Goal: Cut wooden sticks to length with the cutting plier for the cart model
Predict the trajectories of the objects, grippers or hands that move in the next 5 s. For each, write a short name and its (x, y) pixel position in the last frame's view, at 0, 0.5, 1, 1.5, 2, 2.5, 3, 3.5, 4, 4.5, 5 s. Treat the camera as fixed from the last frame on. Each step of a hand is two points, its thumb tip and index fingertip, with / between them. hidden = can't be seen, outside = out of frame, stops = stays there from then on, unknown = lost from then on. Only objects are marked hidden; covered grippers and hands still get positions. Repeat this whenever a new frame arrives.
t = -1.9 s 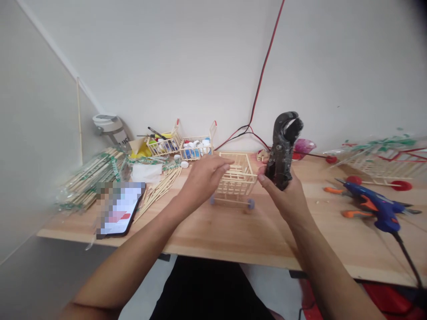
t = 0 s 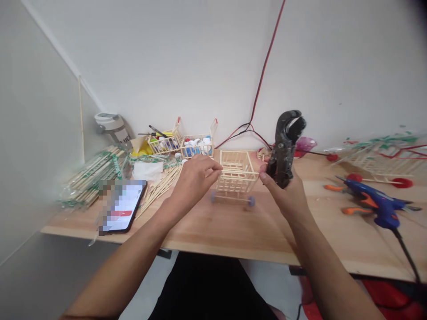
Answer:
black cutting plier: (284, 149) (288, 149) (285, 150) (284, 151) (285, 152) (284, 152) (283, 153) (282, 153) (284, 153) (297, 151) (272, 166)
short wooden stick: (240, 171) (243, 170) (243, 170) (242, 171) (241, 171) (241, 172) (241, 171) (242, 171) (241, 170) (248, 176) (246, 193)
left hand: (218, 171)/(223, 173) (222, 169)/(225, 170) (223, 169)/(227, 171) (222, 170)/(226, 171) (219, 172)/(224, 169) (221, 172)/(225, 170) (221, 171)/(225, 170) (220, 171)/(224, 171) (219, 169)/(225, 167) (254, 178)/(256, 173) (253, 194)/(245, 199)
right hand: (261, 173)/(267, 160) (264, 173)/(268, 161) (264, 173)/(266, 163) (263, 173)/(268, 160) (262, 174)/(266, 161) (262, 174)/(267, 160) (263, 173)/(267, 161) (264, 174)/(267, 162) (263, 173)/(268, 160) (267, 176)/(272, 162) (257, 193)/(259, 182)

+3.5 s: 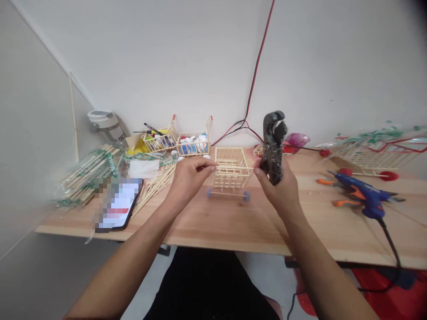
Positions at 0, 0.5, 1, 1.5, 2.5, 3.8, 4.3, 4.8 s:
black cutting plier: (273, 148) (274, 148) (288, 147) (262, 163) (221, 208) (214, 215) (199, 217) (193, 211)
short wooden stick: (235, 166) (235, 166) (241, 171) (238, 188) (197, 196) (197, 205) (187, 207) (184, 204)
left hand: (214, 167)/(218, 167) (213, 165)/(219, 163) (245, 172)/(248, 167) (245, 188)/(238, 194) (201, 194)/(204, 199) (202, 200)/(204, 207) (187, 207)/(193, 209) (183, 206)/(190, 205)
right hand: (256, 169)/(259, 157) (256, 168)/(260, 156) (259, 171)/(264, 157) (249, 188)/(251, 177) (234, 232)/(236, 207) (225, 233)/(231, 219) (209, 230)/(222, 234) (203, 222)/(217, 229)

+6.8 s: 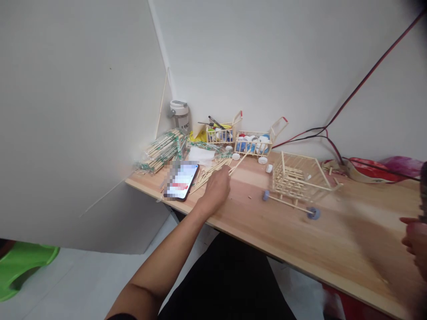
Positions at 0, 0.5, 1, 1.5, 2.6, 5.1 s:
black cutting plier: hidden hidden (370, 207) (372, 217) (372, 217) outside
short wooden stick: hidden (232, 180) (241, 186) (250, 204) (267, 221) (261, 202)
long wooden stick: (237, 165) (233, 169) (242, 177) (251, 187) (282, 200) (269, 189)
left hand: (227, 177)/(232, 178) (238, 174)/(240, 169) (247, 179)/(249, 174) (260, 196)/(263, 195) (269, 243)/(278, 249) (263, 205)/(265, 215)

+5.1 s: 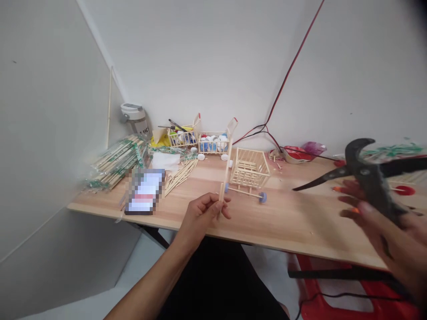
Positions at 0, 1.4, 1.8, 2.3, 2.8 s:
black cutting plier: (368, 176) (265, 211) (256, 222) (252, 217) (243, 214)
short wooden stick: (221, 197) (208, 209) (217, 216) (219, 218) (211, 218)
long wooden stick: (224, 185) (221, 183) (231, 193) (234, 198) (224, 199)
left hand: (223, 200)/(225, 209) (213, 207)/(214, 215) (224, 213)/(224, 220) (229, 218)/(227, 225) (221, 217)/(216, 225)
right hand: (357, 201)/(344, 186) (272, 237)/(254, 227) (268, 240)/(255, 236) (262, 235)/(252, 235) (246, 231)/(254, 241)

